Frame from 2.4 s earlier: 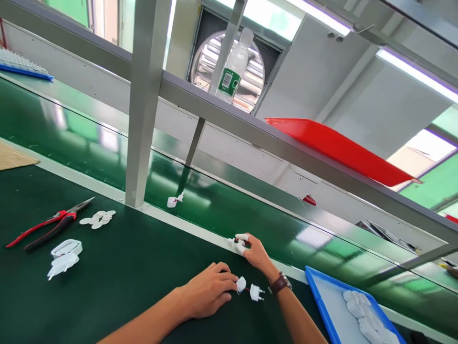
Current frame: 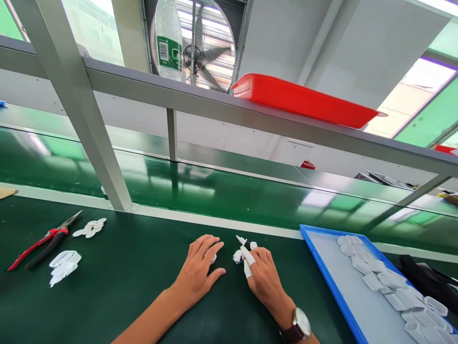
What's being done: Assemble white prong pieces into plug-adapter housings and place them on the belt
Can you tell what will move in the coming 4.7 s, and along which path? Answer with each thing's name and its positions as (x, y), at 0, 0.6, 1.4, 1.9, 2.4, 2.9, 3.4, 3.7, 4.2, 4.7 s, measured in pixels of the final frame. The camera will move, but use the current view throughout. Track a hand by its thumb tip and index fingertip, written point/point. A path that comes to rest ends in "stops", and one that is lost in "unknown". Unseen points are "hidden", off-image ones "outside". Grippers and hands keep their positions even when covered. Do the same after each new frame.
white prong piece with wired board: (244, 254) (238, 268) (242, 272) (240, 277) (231, 274) (229, 274) (234, 283) stops
white plug-adapter housing: (213, 257) (211, 252) (215, 258) (218, 265) (223, 270) (224, 272) (227, 273) (229, 272) (231, 274) (234, 276)
left hand: (219, 266)/(223, 246) (233, 275)/(234, 261) (213, 261)/(219, 250) (217, 273)/(218, 259) (217, 274)/(223, 264) (218, 277)/(225, 265) (224, 282)/(226, 268) (224, 284)/(228, 269) (226, 284)/(229, 269) (225, 282)/(225, 267)
right hand: (253, 264)/(241, 252) (243, 276)/(241, 258) (242, 272)/(241, 262) (241, 279)/(235, 270) (238, 284)/(229, 273) (240, 285)/(227, 273) (231, 288)/(225, 269) (231, 289)/(228, 270) (230, 290)/(225, 272) (232, 289)/(228, 271)

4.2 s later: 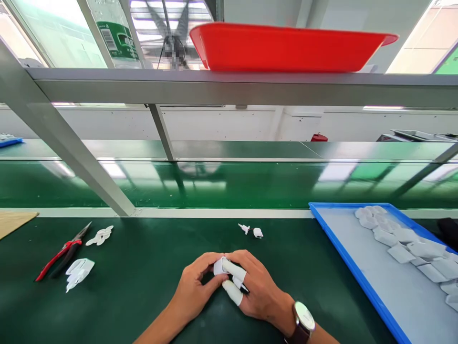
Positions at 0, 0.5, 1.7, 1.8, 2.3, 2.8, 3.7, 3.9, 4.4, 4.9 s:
white prong piece with wired board: (232, 274) (237, 277) (32, 200) stops
white prong piece with wired board: (251, 230) (251, 230) (251, 230) (251, 230) (251, 230) (251, 230) (234, 235) (225, 246) (226, 258) (230, 258)
white plug-adapter housing: (220, 267) (229, 275) (28, 206) stops
white plug-adapter housing: hidden hidden hidden hidden (435, 281) outside hidden hidden (213, 245) (213, 245)
left hand: (226, 274)/(228, 260) (225, 272)/(225, 257) (205, 226)/(201, 221) unknown
right hand: (229, 281)/(219, 264) (231, 279)/(223, 262) (224, 285)/(231, 288) (224, 285)/(228, 284) (418, 295)/(406, 282) outside/(436, 292) (242, 244)/(242, 227) (231, 257)/(233, 236) (231, 269)/(226, 247) (231, 268)/(229, 244)

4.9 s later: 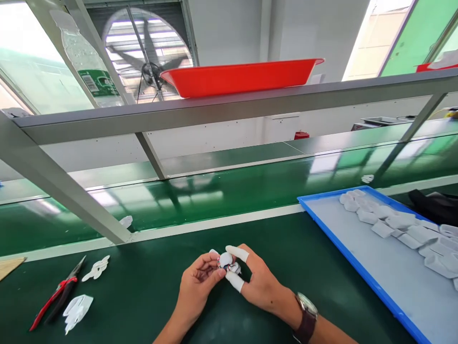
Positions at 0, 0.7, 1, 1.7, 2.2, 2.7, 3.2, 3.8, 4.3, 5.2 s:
white prong piece with wired board: (229, 263) (232, 261) (241, 246) (249, 252) (241, 267) (240, 271) (241, 274) (243, 275) (242, 274) (244, 281)
white plug-adapter housing: (213, 254) (213, 254) (213, 254) (224, 260) (224, 267) (226, 268) (230, 273) (232, 275) (231, 274) (231, 278)
left hand: (224, 269)/(221, 258) (222, 273)/(221, 259) (219, 270)/(211, 245) (220, 272)/(221, 253) (214, 266)/(223, 254) (216, 269)/(224, 255) (220, 272)/(228, 259) (223, 271)/(230, 262) (225, 270)/(232, 262) (224, 270)/(233, 265)
right hand: (231, 273)/(226, 250) (233, 271)/(227, 251) (239, 256)/(235, 241) (245, 261)/(236, 250) (243, 272)/(233, 263) (243, 277)/(230, 270) (239, 282)/(225, 271) stops

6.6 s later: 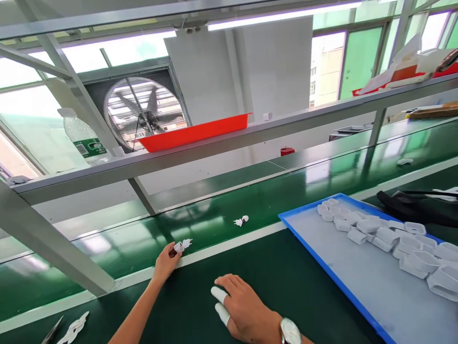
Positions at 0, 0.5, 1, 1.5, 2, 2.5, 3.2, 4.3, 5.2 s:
white prong piece with wired board: (186, 244) (172, 246) stops
white plug-adapter housing: (178, 248) (165, 252) stops
white plug-adapter housing: hidden hidden (354, 250) (215, 315) (215, 306) (214, 307) (214, 307) (214, 307) (213, 303)
white prong piece with wired board: (241, 221) (241, 221) (241, 221) (241, 221) (195, 240) (177, 283) (190, 298) (191, 298) (203, 289)
right hand: (222, 308)/(215, 300) (240, 285)/(243, 284) (349, 248)/(349, 244) (217, 329)/(209, 325) (205, 243)/(198, 235) (191, 269)/(195, 256) (216, 296)/(203, 282) (216, 305)/(206, 280) (218, 291)/(211, 277)

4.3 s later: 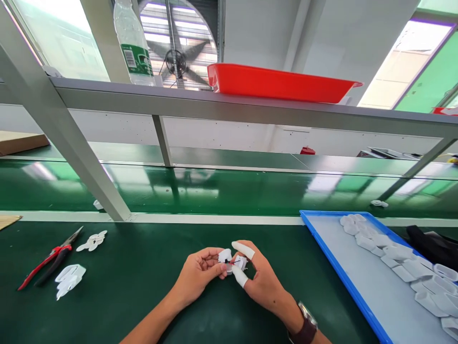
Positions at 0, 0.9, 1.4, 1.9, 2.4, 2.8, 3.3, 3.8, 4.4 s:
white plug-adapter housing: (228, 269) (227, 264) (220, 257) (224, 257) (224, 257) (224, 258) stops
white prong piece with wired board: (232, 259) (242, 254) (241, 257) (239, 256) (235, 259) (234, 259) (237, 261) stops
right hand: (237, 269)/(233, 245) (242, 258)/(238, 244) (241, 261)/(237, 249) (242, 260)/(238, 248) (242, 265)/(235, 252) (241, 265)/(232, 251) (237, 269)/(229, 254) (237, 269)/(232, 253) (237, 269)/(228, 256)

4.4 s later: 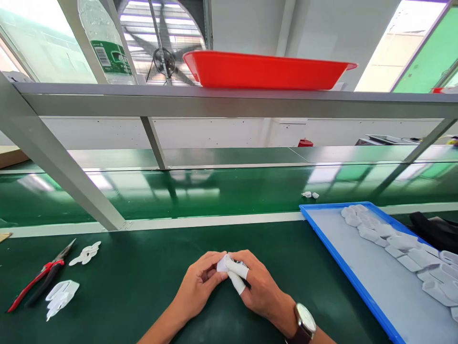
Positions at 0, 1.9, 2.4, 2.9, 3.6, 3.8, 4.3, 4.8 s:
white plug-adapter housing: (223, 265) (176, 204) (176, 204) (176, 204) (176, 204) (176, 204) (176, 204) hidden
white prong piece with wired board: (235, 266) (188, 203) stops
white plug-adapter housing: hidden hidden hidden hidden (347, 229) (240, 256) (212, 268) (204, 271)
white prong piece with wired board: (311, 195) (311, 195) (311, 195) (311, 195) (311, 195) (311, 195) (311, 195) (188, 229)
right hand: (236, 273)/(225, 261) (241, 260)/(230, 251) (241, 261)/(234, 251) (260, 244)/(257, 230) (345, 236)/(338, 228) (260, 262)/(244, 244) (234, 207)/(230, 196) (202, 223)/(206, 212)

